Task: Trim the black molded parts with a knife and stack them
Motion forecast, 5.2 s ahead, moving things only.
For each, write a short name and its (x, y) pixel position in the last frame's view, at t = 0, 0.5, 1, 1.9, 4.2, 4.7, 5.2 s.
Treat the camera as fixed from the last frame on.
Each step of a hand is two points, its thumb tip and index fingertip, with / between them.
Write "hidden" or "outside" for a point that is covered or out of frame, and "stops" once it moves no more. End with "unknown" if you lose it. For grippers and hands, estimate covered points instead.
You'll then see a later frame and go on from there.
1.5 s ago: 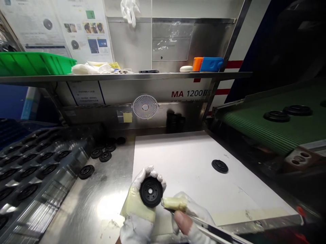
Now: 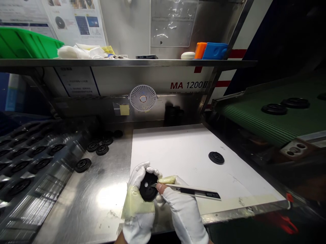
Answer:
utility knife: (187, 190) (185, 190) (186, 191) (177, 181) (284, 137) (219, 148) (174, 156)
black molded disc: (274, 109) (274, 109) (274, 109) (274, 109) (274, 109) (269, 106) (167, 168)
left hand: (147, 171)/(147, 166) (150, 176)/(150, 167) (152, 176)/(150, 168) (152, 182)/(152, 171) unknown
right hand: (158, 181)/(158, 181) (159, 181)/(159, 178) (158, 181)/(158, 178) (150, 178)/(155, 177) (306, 120)/(293, 109) (273, 100)/(277, 101) (174, 160)/(173, 163)

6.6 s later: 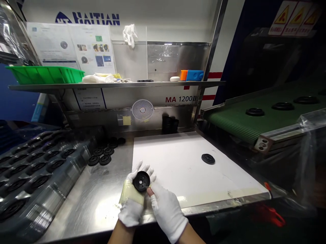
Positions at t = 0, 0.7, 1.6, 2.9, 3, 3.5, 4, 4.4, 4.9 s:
utility knife: (148, 189) (148, 187) (150, 189) (154, 191) (156, 190) (155, 190) (163, 189) (171, 188) (194, 194)
black molded disc: (142, 182) (141, 181) (144, 181) (147, 184) (147, 184) (148, 182) (148, 179) (151, 179) (163, 181)
left hand: (140, 171)/(140, 163) (140, 170)/(141, 162) (142, 169)/(140, 163) (145, 172)/(146, 164) (145, 170)/(145, 166) (145, 171)/(145, 164) (145, 167)/(144, 162) (144, 166)/(147, 160) (158, 166)/(159, 160)
right hand: (151, 189)/(149, 193) (151, 188)/(148, 191) (153, 190)/(151, 195) (158, 193)/(153, 194) (160, 193)/(155, 193) (159, 194)/(154, 193) (164, 187)/(162, 200) (173, 186)/(168, 199) (198, 191)/(182, 189)

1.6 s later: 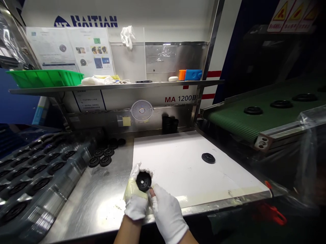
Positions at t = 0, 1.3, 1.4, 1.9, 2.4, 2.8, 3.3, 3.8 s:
utility knife: (150, 189) (154, 191) (155, 191) (155, 190) (162, 189) (171, 188) (193, 194) (212, 192)
black molded disc: (144, 182) (147, 184) (146, 184) (147, 183) (146, 180) (149, 179) (161, 181) (165, 188)
left hand: (141, 170)/(139, 164) (144, 173)/(146, 165) (145, 171)/(145, 166) (144, 172)/(145, 165) (144, 168)/(144, 163) (144, 166)/(147, 160) (157, 166)/(159, 161) (163, 170)/(165, 166)
right hand: (153, 190)/(151, 195) (158, 193)/(153, 195) (160, 193)/(155, 193) (159, 194)/(153, 194) (164, 187)/(162, 200) (172, 186)/(168, 199) (197, 191)/(181, 189) (203, 192)/(197, 183)

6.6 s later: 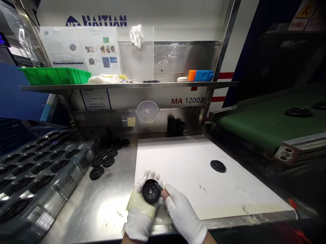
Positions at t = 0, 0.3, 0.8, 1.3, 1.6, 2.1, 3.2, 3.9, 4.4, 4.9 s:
utility knife: (160, 188) (163, 188) (161, 195) (161, 195) (159, 198) (159, 199) (161, 201) (161, 201) (163, 201) (164, 201)
left hand: (153, 191)/(146, 173) (148, 182)/(143, 172) (151, 177)/(151, 172) (151, 177)/(154, 168) (151, 173)/(150, 167) (150, 173)/(151, 169) (151, 177)/(151, 171) (151, 177)/(150, 172) (152, 178)/(153, 170) (152, 180)/(154, 171)
right hand: (162, 190)/(163, 201) (166, 191)/(163, 198) (163, 196)/(163, 205) (164, 197)/(161, 200) (162, 201)/(160, 205) (162, 201)/(160, 207) (165, 203)/(162, 206) (164, 203)/(162, 209) (167, 204)/(164, 209) (167, 206)/(163, 207)

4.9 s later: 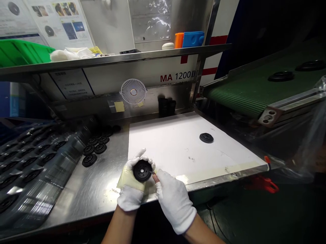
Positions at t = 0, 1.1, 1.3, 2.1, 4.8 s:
utility knife: (154, 174) (159, 185) (160, 188) (151, 181) (185, 186)
black molded disc: (142, 170) (140, 166) (151, 171) (140, 178) (139, 178)
left hand: (140, 158)/(143, 150) (142, 159)/(139, 149) (150, 160)/(148, 153) (141, 173)/(135, 165) (134, 163)/(138, 157)

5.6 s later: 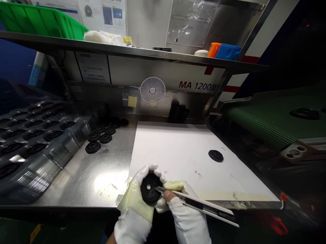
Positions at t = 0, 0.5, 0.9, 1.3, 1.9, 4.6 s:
utility knife: (196, 204) (193, 199) (194, 201) (196, 203) (190, 196) (196, 145)
black molded disc: (305, 113) (305, 113) (305, 113) (305, 113) (305, 113) (205, 155)
left hand: (151, 165)/(154, 168) (152, 166)/(154, 169) (152, 167)/(153, 167) (151, 165)/(154, 169) (152, 169)/(154, 169) (146, 154)/(146, 147)
right hand: (165, 187)/(165, 189) (164, 185)/(163, 189) (166, 185)/(165, 187) (163, 185)/(164, 189) (163, 183)/(163, 189) (201, 152)/(196, 152)

